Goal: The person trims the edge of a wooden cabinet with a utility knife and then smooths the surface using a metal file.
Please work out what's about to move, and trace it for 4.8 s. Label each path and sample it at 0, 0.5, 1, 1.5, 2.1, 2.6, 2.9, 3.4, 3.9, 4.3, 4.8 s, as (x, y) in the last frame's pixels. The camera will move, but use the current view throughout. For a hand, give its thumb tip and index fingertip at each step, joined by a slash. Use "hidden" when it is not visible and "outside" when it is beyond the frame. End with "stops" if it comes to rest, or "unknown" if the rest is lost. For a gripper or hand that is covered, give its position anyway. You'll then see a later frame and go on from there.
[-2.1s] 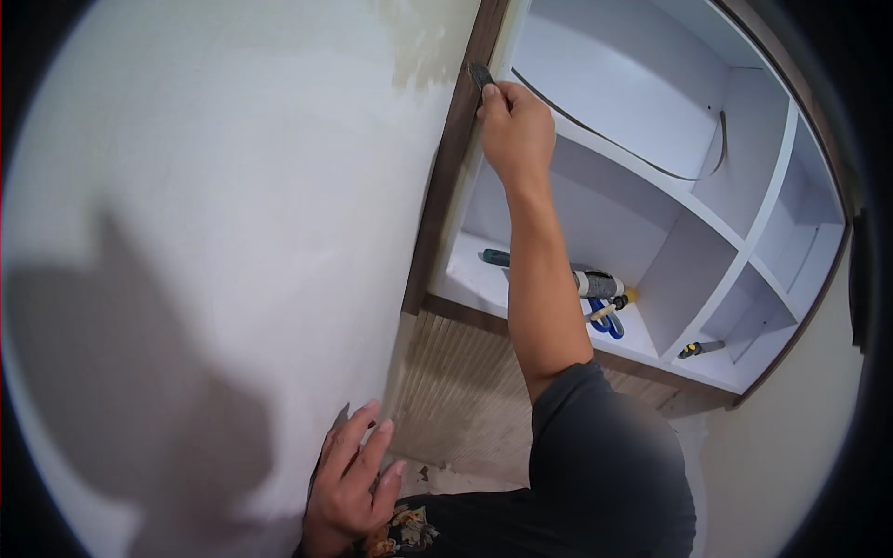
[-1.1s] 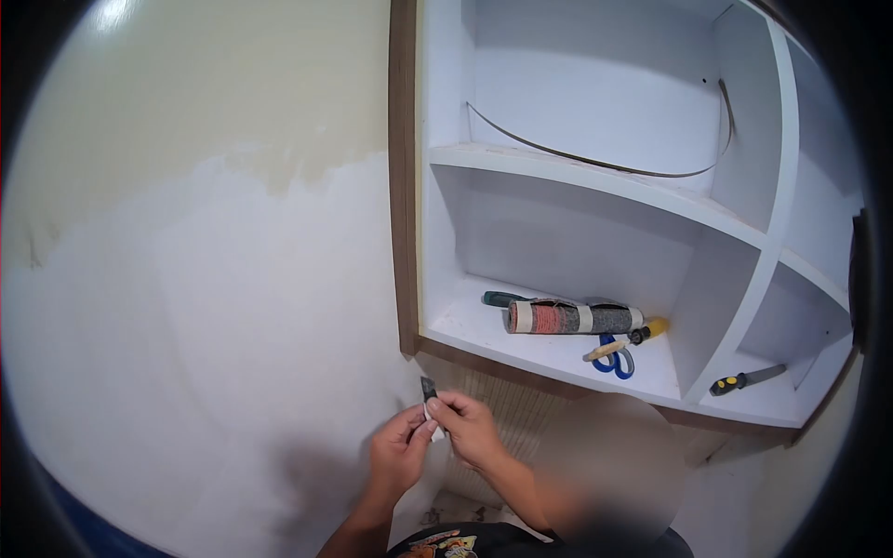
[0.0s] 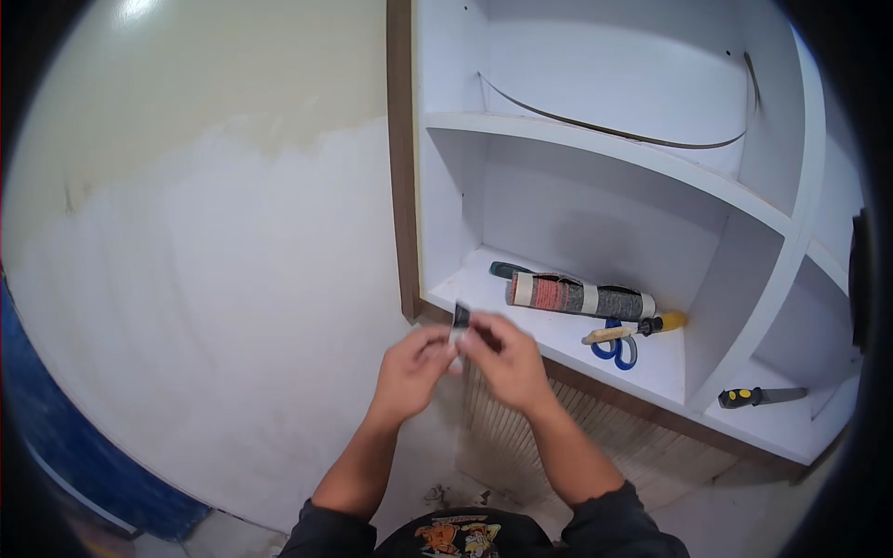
utility knife blade: (460, 319) (415, 112) (408, 68) (406, 65) (408, 62) (410, 64) (406, 82) (406, 71) (408, 76) (412, 79) (412, 85)
left hand: (450, 348)/(455, 333) (410, 255)/(413, 241) (404, 386)/(411, 373) (374, 396)/(383, 382) (363, 394)/(371, 380) stops
right hand: (464, 340)/(466, 319) (417, 127)/(427, 127) (410, 76)/(424, 77) (407, 73)/(421, 76) (411, 72)/(422, 72) (410, 75)/(423, 79) (409, 87)/(422, 88) (409, 79)/(421, 81) (408, 85)/(421, 87) (412, 90)/(423, 92) (412, 96)/(423, 99)

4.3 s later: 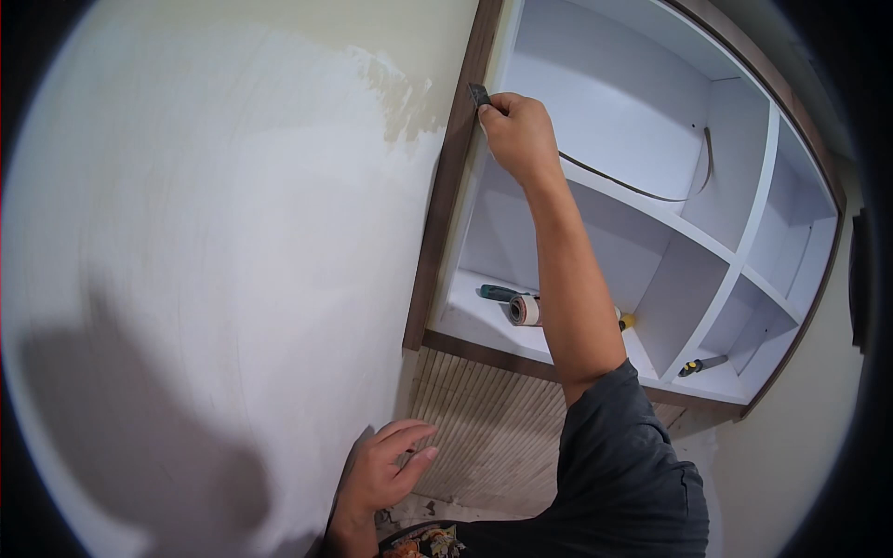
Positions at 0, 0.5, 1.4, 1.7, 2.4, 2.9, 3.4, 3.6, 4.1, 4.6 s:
utility knife blade: (480, 96) (478, 103) (471, 124) (470, 131) (467, 147) (463, 162) (459, 178) (457, 183) (453, 202) (446, 228)
left hand: (434, 451)/(433, 430) (436, 452)/(435, 428) (435, 458)/(436, 430) (438, 458)/(437, 431) (441, 459)/(439, 431) (443, 460)/(440, 432) (442, 461)/(440, 432) (443, 462)/(442, 432) (447, 465)/(446, 435) (448, 468)/(446, 436)
right hand: (485, 110)/(482, 113) (482, 115)/(480, 119) (481, 136)/(480, 144) (479, 142)/(479, 148) (472, 160)/(473, 161) (469, 176)/(468, 177) (464, 192)/(466, 188) (463, 198)/(463, 202) (459, 217)/(460, 217) (453, 243)/(454, 244)

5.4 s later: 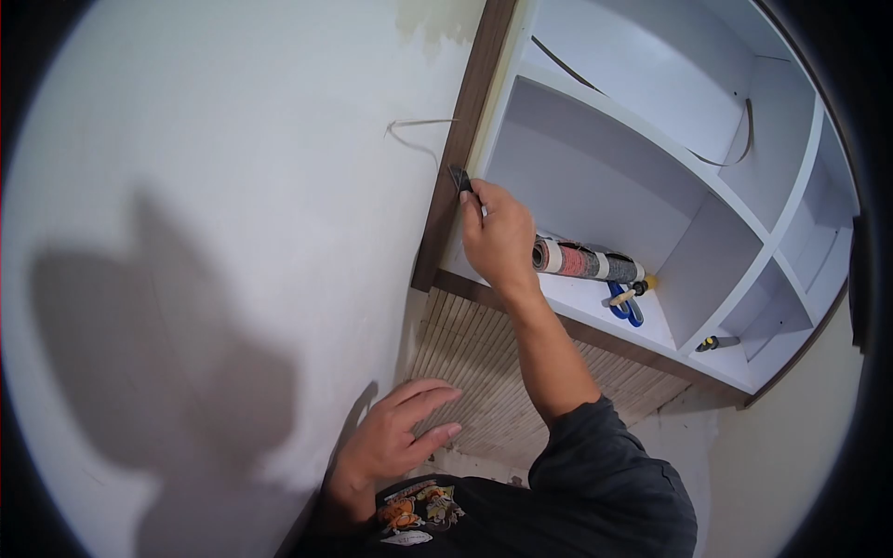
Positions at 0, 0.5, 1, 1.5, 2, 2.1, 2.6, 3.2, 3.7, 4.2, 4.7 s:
utility knife blade: (462, 181) (456, 197) (454, 208) (452, 217) (446, 234) (445, 237) (444, 248) (439, 285) (544, 309) (579, 300) (546, 302)
left hand: (455, 429)/(458, 393) (455, 430)/(456, 394) (456, 430)/(458, 393) (455, 430)/(459, 393) (454, 430)/(456, 392) (454, 429)/(458, 392) (453, 430)/(455, 392) (449, 421)/(453, 388) (453, 366)/(432, 314) (461, 294)/(429, 240) (502, 335)/(491, 316)
right hand: (468, 195)/(469, 193) (461, 213)/(465, 202) (459, 224)/(463, 214) (458, 233)/(460, 224) (452, 249)/(454, 239) (451, 253)/(453, 244) (448, 261)/(450, 254) (447, 296)/(448, 288) (546, 323)/(544, 317) (581, 313)/(579, 306) (554, 316)/(550, 306)

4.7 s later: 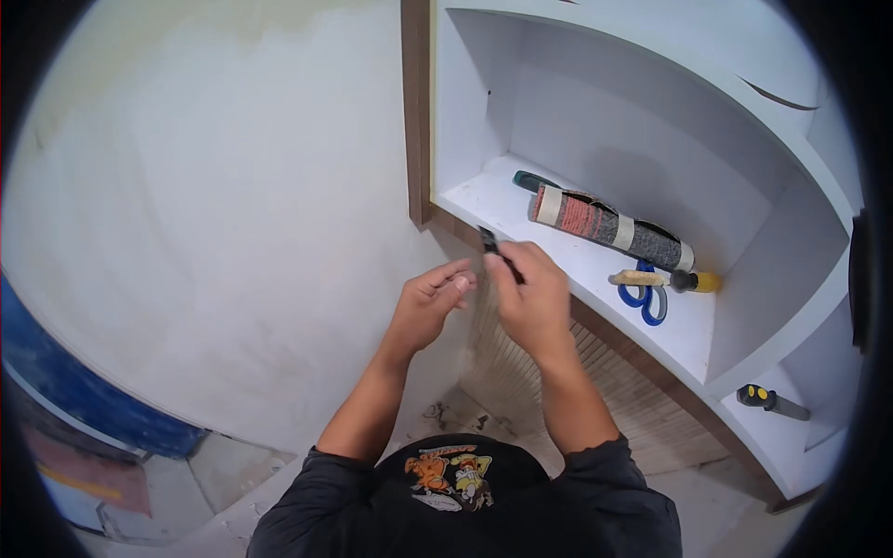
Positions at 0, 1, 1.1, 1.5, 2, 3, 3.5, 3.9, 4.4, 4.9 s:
utility knife blade: (490, 241) (421, 180) (424, 179) (420, 178) (424, 174) (419, 184) (420, 186) (421, 192) (420, 197) (419, 203)
left hand: (461, 275)/(467, 257) (424, 202)/(442, 205) (425, 203)/(443, 205) (426, 203)/(444, 205) (438, 201)/(453, 199) (433, 214)/(443, 208) (431, 217)/(442, 212) (433, 222)/(442, 217) (431, 226)/(443, 223) (431, 231)/(442, 228)
right hand: (495, 259)/(498, 249) (422, 190)/(436, 183) (423, 190)/(437, 183) (422, 191)/(430, 187) (424, 186)/(437, 179) (421, 195)/(430, 190) (420, 198)/(430, 194) (420, 203)/(430, 198) (419, 208)/(426, 207) (420, 213)/(427, 209)

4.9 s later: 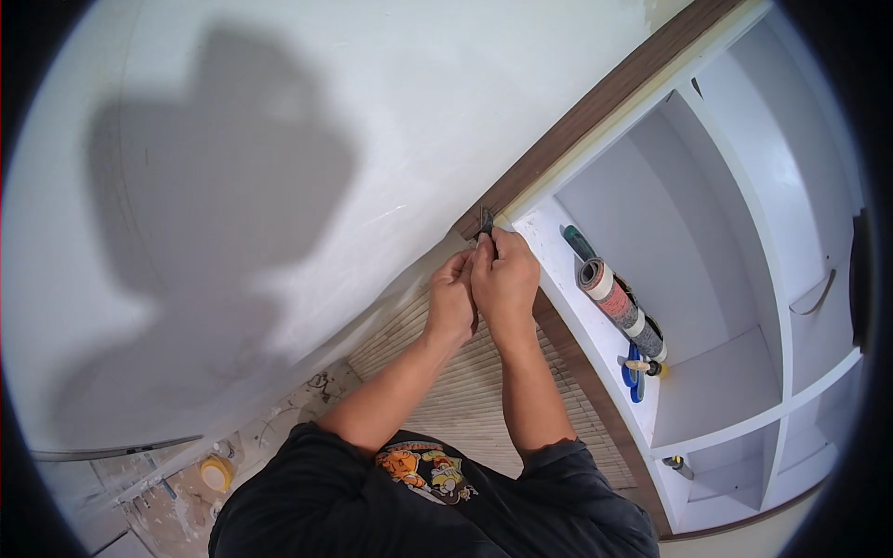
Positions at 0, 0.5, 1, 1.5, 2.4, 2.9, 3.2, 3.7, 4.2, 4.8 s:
utility knife blade: (486, 223) (483, 226) (483, 229) (483, 225) (481, 228) (449, 276) (479, 320) (580, 363) (642, 389) (646, 393)
left hand: (475, 253)/(484, 253) (471, 255)/(485, 255) (474, 260)/(482, 259) (476, 256)/(484, 257) (472, 258)/(481, 258) (442, 303)/(453, 306) (452, 297)/(437, 253) (463, 287)/(463, 233) (505, 306)/(504, 265) (607, 443)/(624, 438)
right hand: (485, 237)/(491, 234) (483, 240)/(488, 237) (482, 243)/(490, 237) (486, 240)/(491, 235) (482, 243)/(487, 239) (451, 288)/(455, 281) (489, 335)/(494, 328) (598, 386)/(604, 382) (671, 413)/(678, 411) (691, 464)/(691, 466)

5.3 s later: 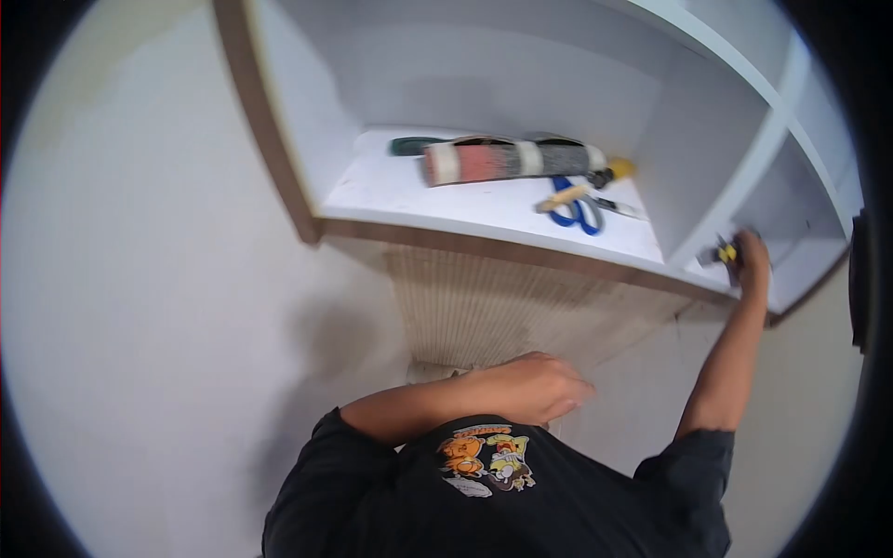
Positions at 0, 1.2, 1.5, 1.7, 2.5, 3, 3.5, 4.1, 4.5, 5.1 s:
metal file with black and yellow handle: (728, 252) (387, 316) (372, 312) (363, 291) (346, 267) (337, 249) (347, 266) (342, 249) (346, 260) (339, 249)
left hand: (575, 406)/(588, 394) (400, 343)/(409, 344) (406, 323)/(374, 305) (404, 299)/(362, 293) (394, 277)/(350, 276) (384, 262)/(341, 257) (390, 277)/(351, 274) (392, 263)/(351, 258) (388, 269)/(348, 267) (387, 261)/(347, 254)
right hand: (739, 227)/(737, 237) (444, 341)/(443, 325) (339, 267)/(342, 246) (333, 259)/(337, 239) (318, 243)/(330, 232) (306, 227)/(323, 216) (323, 246)/(337, 236) (314, 231)/(330, 223) (322, 237)/(338, 230) (309, 230)/(327, 224)

